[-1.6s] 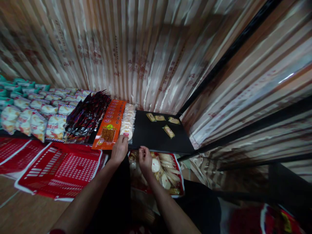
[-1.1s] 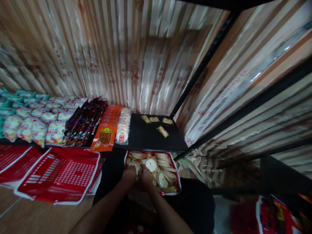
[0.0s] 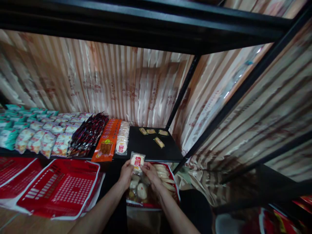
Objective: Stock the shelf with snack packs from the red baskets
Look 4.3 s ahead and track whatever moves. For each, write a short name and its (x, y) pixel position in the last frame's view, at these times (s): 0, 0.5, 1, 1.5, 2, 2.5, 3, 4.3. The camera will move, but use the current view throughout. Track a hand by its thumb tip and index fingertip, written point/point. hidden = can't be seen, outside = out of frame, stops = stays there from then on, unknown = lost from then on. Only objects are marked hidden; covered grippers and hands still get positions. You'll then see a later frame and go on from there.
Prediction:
round rice cracker pack: (137, 162) (141, 149) (136, 126) (139, 126) (134, 125) stops
left hand: (134, 169)/(135, 161) (138, 148)/(141, 140) (138, 131)/(137, 128) (140, 129)/(139, 129) (136, 127)/(136, 127) (139, 130)/(139, 129) (150, 162)/(151, 158) (146, 170)/(147, 165)
right hand: (141, 166)/(141, 164) (143, 151)/(140, 145) (138, 128)/(138, 130) (142, 127)/(141, 129) (138, 126)/(138, 126) (140, 131)/(138, 129) (152, 160)/(149, 159) (150, 166)/(150, 161)

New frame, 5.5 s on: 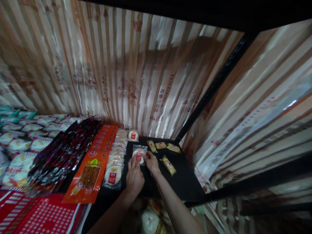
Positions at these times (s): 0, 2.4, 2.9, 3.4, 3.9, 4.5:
round rice cracker pack: (139, 155) (133, 138) stops
round rice cracker pack: hidden hidden (169, 221) (153, 206) (142, 160) (133, 143)
left hand: (137, 172)/(139, 157) outside outside/(150, 220) (148, 212)/(148, 210) (137, 179)/(138, 164) (134, 159)/(135, 149)
right hand: (144, 155)/(143, 153) (171, 210)/(167, 203) (178, 221)/(170, 211) (160, 209)/(156, 203) (145, 161)/(145, 160) (137, 146)/(138, 145)

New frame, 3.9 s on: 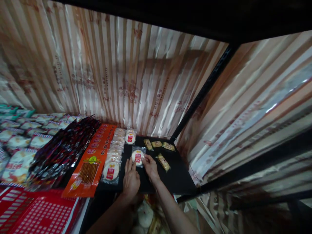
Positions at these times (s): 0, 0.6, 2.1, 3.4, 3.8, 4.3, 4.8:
round rice cracker pack: (138, 157) (130, 142) stops
round rice cracker pack: hidden hidden (146, 214) (147, 214) (143, 191) (138, 161) (132, 146)
left hand: (134, 174)/(135, 161) (131, 157)/(132, 147) (141, 220)/(147, 211) (141, 208)/(141, 204) (134, 193)/(134, 190) (136, 175)/(137, 161) (132, 160)/(133, 150)
right hand: (141, 158)/(142, 157) (134, 144)/(135, 143) (156, 213)/(151, 205) (155, 204)/(151, 206) (150, 199)/(150, 197) (144, 163)/(143, 163) (137, 146)/(136, 146)

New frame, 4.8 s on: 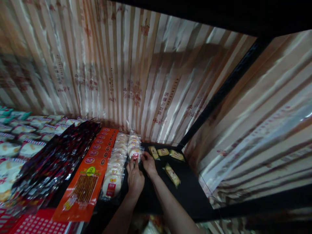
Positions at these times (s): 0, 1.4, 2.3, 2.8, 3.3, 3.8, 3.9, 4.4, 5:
round rice cracker pack: hidden hidden (154, 221) (144, 173) (134, 161) stops
left hand: (136, 172)/(137, 160) outside (150, 223)/(147, 215) (141, 192)/(145, 174) (137, 183)/(138, 167) (136, 180)/(136, 166) (136, 180)/(136, 166) (141, 187)/(143, 187) outside/(149, 224)
right hand: (141, 155)/(140, 155) (139, 233)/(132, 228) (164, 227)/(163, 215) (149, 172)/(149, 172) (140, 159)/(140, 158) (139, 157)/(138, 156) (139, 158)/(139, 156) (151, 196)/(150, 189) outside

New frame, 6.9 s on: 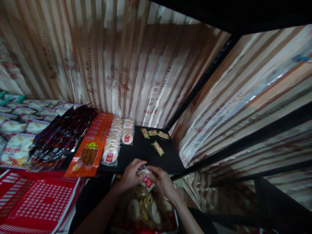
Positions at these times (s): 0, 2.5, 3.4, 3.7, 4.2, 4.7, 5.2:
round rice cracker pack: (147, 179) (127, 142) stops
round rice cracker pack: hidden hidden (144, 210) (138, 202) (139, 182) (139, 185) (132, 154)
left hand: (141, 172)/(145, 162) (129, 209)/(133, 196) (141, 218)/(143, 205) (135, 200)/(134, 194) (134, 188)/(134, 185) (134, 183)/(139, 178) (127, 174)/(133, 158)
right hand: (147, 174)/(146, 168) (135, 194)/(132, 195) (155, 216)/(150, 203) (148, 211)/(145, 201) (147, 177)/(145, 173) (140, 185)/(136, 174) (136, 152)/(136, 151)

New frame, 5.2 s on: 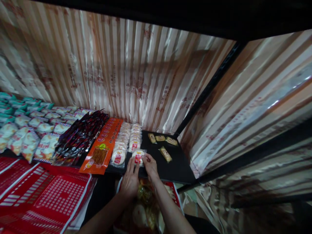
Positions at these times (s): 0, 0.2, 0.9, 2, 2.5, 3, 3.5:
round rice cracker pack: (138, 157) (136, 152) (134, 149) stops
round rice cracker pack: hidden hidden hidden hidden (148, 213) (145, 196) (142, 193)
left hand: (133, 176)/(139, 161) (132, 169)/(136, 157) (133, 165)/(135, 155) (137, 212)/(139, 209) (140, 216)/(144, 209) (139, 205)/(141, 202) (135, 191)/(140, 187)
right hand: (142, 155)/(142, 154) (139, 151)/(140, 150) (138, 152)/(140, 147) (147, 212)/(144, 211) unknown

